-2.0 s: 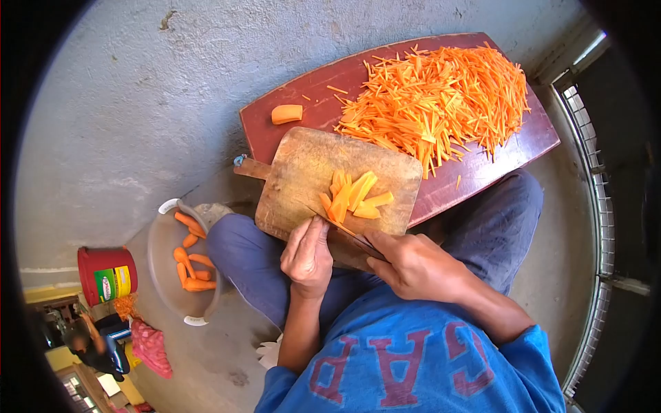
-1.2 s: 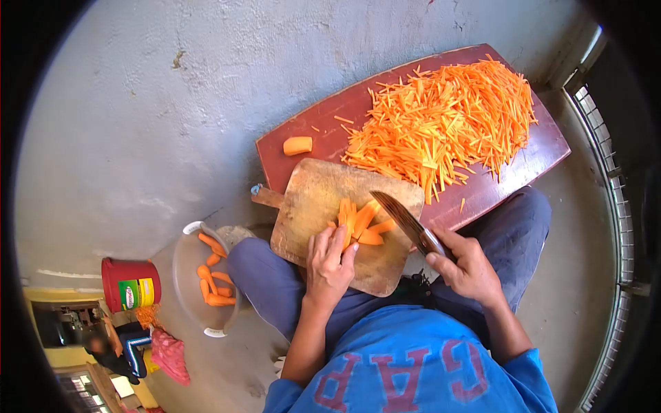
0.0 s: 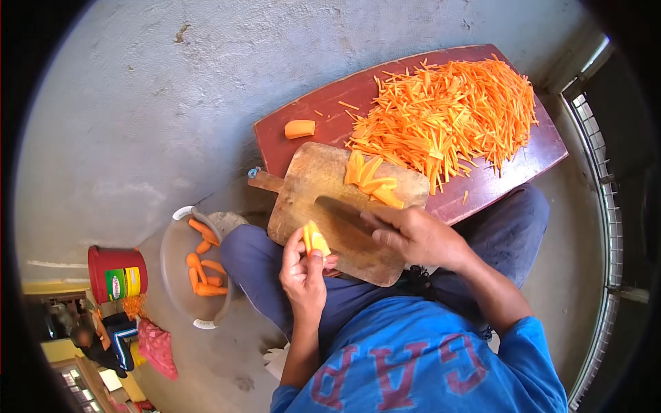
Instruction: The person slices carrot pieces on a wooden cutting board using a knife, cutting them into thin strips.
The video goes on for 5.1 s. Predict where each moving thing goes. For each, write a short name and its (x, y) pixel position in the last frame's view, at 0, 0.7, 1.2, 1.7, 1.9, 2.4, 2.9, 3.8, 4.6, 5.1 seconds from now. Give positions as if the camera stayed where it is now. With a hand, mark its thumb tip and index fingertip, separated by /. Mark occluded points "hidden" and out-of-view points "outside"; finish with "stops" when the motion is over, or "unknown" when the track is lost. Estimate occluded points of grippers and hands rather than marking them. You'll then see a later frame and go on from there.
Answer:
kitchen knife with dark handle: (356, 215) (371, 230) (374, 237) (362, 237) (353, 226) (359, 237) (351, 234) (350, 235) (354, 241) (346, 234)
small stack of carrot slices: (315, 240) (345, 228) (344, 226) (339, 223) stops
left hand: (314, 250)/(302, 227) (349, 248)/(338, 226) (356, 243)/(346, 225) (352, 241)/(344, 218) (352, 240)/(344, 219) (351, 242)/(345, 224) (349, 244)/(348, 227) (351, 241)/(347, 223) (350, 243)/(345, 225) (343, 250)/(345, 232)
right hand: (375, 238)/(368, 218) (387, 257)/(379, 231) (394, 271)/(389, 243) (385, 275)/(378, 246) (374, 259)/(367, 231) (378, 270)/(378, 246) (371, 270)/(367, 243) (372, 267)/(369, 245) (376, 271)/(372, 249) (370, 266)/(360, 241)

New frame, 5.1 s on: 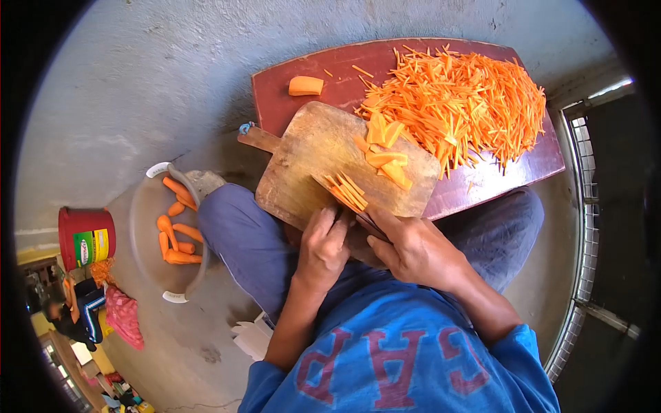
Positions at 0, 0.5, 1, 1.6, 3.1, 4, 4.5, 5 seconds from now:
kitchen knife with dark handle: (353, 210) (365, 225) (358, 213) (360, 217) (386, 239) (377, 248) stops
small stack of carrot slices: (346, 194) (349, 198) (349, 195) (348, 195) (366, 194) (365, 201) stops
bunch of flat carrot slices: (384, 152) (384, 152) (384, 152) (384, 152) (384, 152) (393, 156) (399, 162) (394, 148)
left hand: (342, 225)/(349, 206) (340, 228)/(351, 206) (339, 227)/(349, 210) (339, 228)/(349, 214) (361, 197)/(364, 170) (399, 178)/(402, 129) (396, 190)/(408, 151) (390, 162)/(408, 144)
right hand: (378, 247)/(368, 218) (386, 261)/(379, 232) (381, 250)/(372, 222) (381, 253)/(374, 226) (403, 274)/(392, 243) (392, 284)/(394, 257) stops

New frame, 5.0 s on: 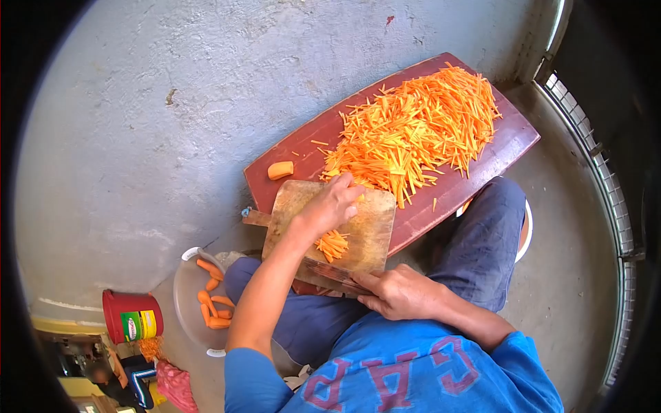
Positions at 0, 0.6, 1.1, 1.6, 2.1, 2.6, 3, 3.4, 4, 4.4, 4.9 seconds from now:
kitchen knife with dark handle: (341, 276) (324, 280) (379, 184) (365, 225) (363, 230) (361, 226) (358, 225) (365, 242) (372, 232) (374, 237) (374, 238)
bunch of flat carrot slices: (353, 197) (309, 198) (315, 198) (320, 220) (323, 226) (319, 220) (326, 222) (330, 235) (342, 241) stops
left hand: (352, 209)/(362, 189) (307, 202)/(309, 186) (313, 207)/(313, 193) (326, 236)/(313, 212) (329, 246)/(320, 222) (310, 237)/(304, 224) (327, 225)/(317, 208) (330, 236)/(322, 218) (331, 238)/(321, 218) (322, 228)/(313, 210) (325, 231)/(322, 228)
right hand: (362, 303)/(358, 281) (345, 300)/(341, 281) (394, 206)/(398, 197) (384, 248)/(382, 233) (381, 254)/(381, 238) (377, 246)/(375, 233) (375, 245)/(371, 234) (382, 261)/(376, 255) (388, 254)/(385, 240) (394, 263)/(388, 240) (393, 264)/(389, 243)

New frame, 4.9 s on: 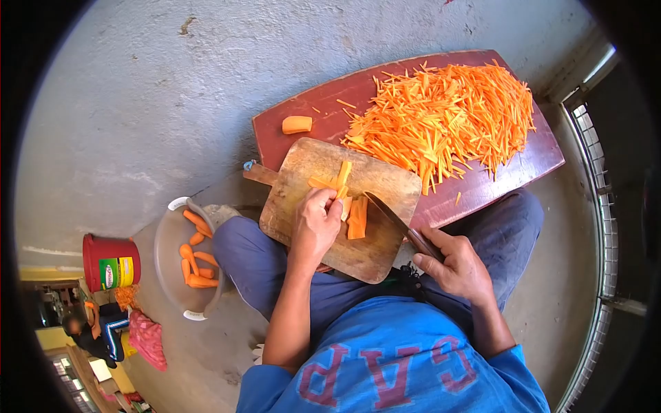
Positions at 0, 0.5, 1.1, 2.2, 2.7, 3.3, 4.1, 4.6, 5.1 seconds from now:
kitchen knife with dark handle: (401, 224) (406, 236) (398, 230) (353, 185) (395, 203) (389, 230) (381, 228) (363, 213) (384, 233)
bunch of flat carrot slices: (357, 218) (357, 218) (358, 217) (352, 213) (352, 213) (360, 216) (359, 213) (347, 201) (358, 214)
few thin carrot slices: (335, 183) (330, 185) (330, 185) (311, 182) stops
left hand: (339, 203)/(336, 199) (339, 215)/(334, 206) (365, 241)/(359, 219) (325, 203)/(327, 189) (322, 199)/(329, 184) (364, 229)/(352, 206) (357, 229)/(362, 209) (355, 230)/(365, 212) (366, 231)/(358, 208)
right hand: (416, 258)/(416, 234) (420, 269)/(418, 245) (410, 262)/(409, 240) (370, 209)/(368, 193) (410, 238)/(409, 217) (403, 263)/(399, 238) (394, 263)/(396, 233) (375, 251)/(378, 227) (400, 274)/(403, 244)

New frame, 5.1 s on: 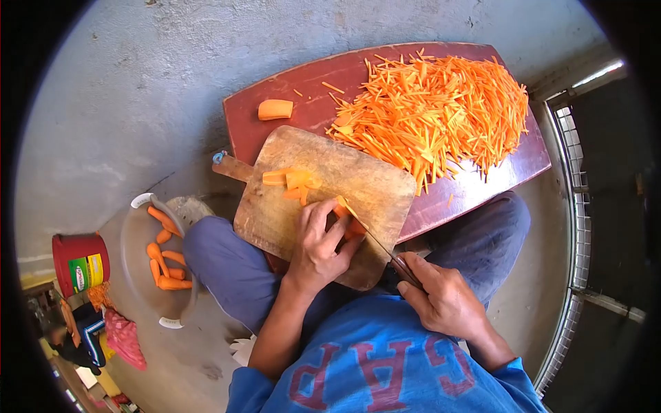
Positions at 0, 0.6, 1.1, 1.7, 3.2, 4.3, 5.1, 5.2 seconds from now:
kitchen knife with dark handle: (383, 246) (363, 230) (362, 228) (357, 227) (360, 243) (353, 238) (359, 250) (362, 255)
left hand: (356, 236)/(349, 212) (342, 234)/(352, 210) (342, 231)/(348, 211) (339, 233)/(348, 215) (331, 240)/(343, 221) (331, 244)/(341, 229) stops
right hand: (401, 290)/(404, 258) (377, 277)/(381, 247) (379, 271)/(384, 247) (372, 266)/(378, 247) (371, 274)/(375, 255) (365, 273)/(368, 252) (374, 285)/(380, 269) (375, 288)/(381, 273)

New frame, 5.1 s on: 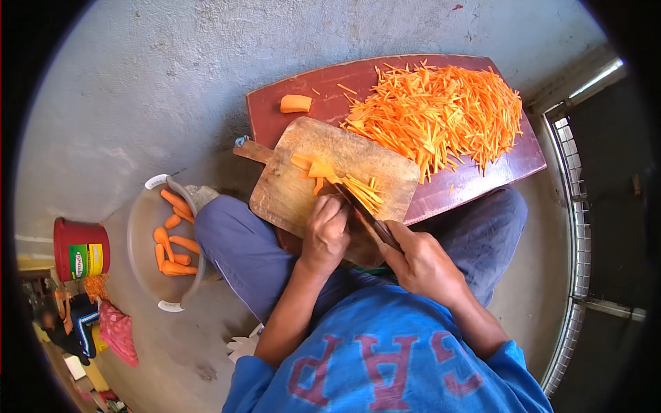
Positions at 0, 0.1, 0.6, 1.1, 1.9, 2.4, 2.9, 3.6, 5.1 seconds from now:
kitchen knife with dark handle: (370, 218) (372, 223) (385, 208) (374, 231) (375, 191) (383, 209) (384, 199) (391, 222) (380, 224)
few thin carrot slices: (316, 170) (316, 170) (316, 171) (317, 168) (309, 171) (306, 172) (304, 174) stops
left hand: (342, 218)/(350, 205) (343, 218)/(350, 206) (333, 197)/(338, 182) (320, 177)/(319, 166) (328, 192)/(329, 178) (321, 191)/(322, 174) (325, 195)/(322, 183) (353, 213)/(354, 202) (344, 217)/(350, 208)
right hand: (383, 251)/(389, 237) (384, 255)/(389, 241) (401, 240)/(399, 222) (404, 255)/(395, 231) (390, 215)/(389, 201) (399, 239)/(397, 220) (398, 228)/(393, 206) (408, 249)/(404, 230) (390, 250)/(393, 230)

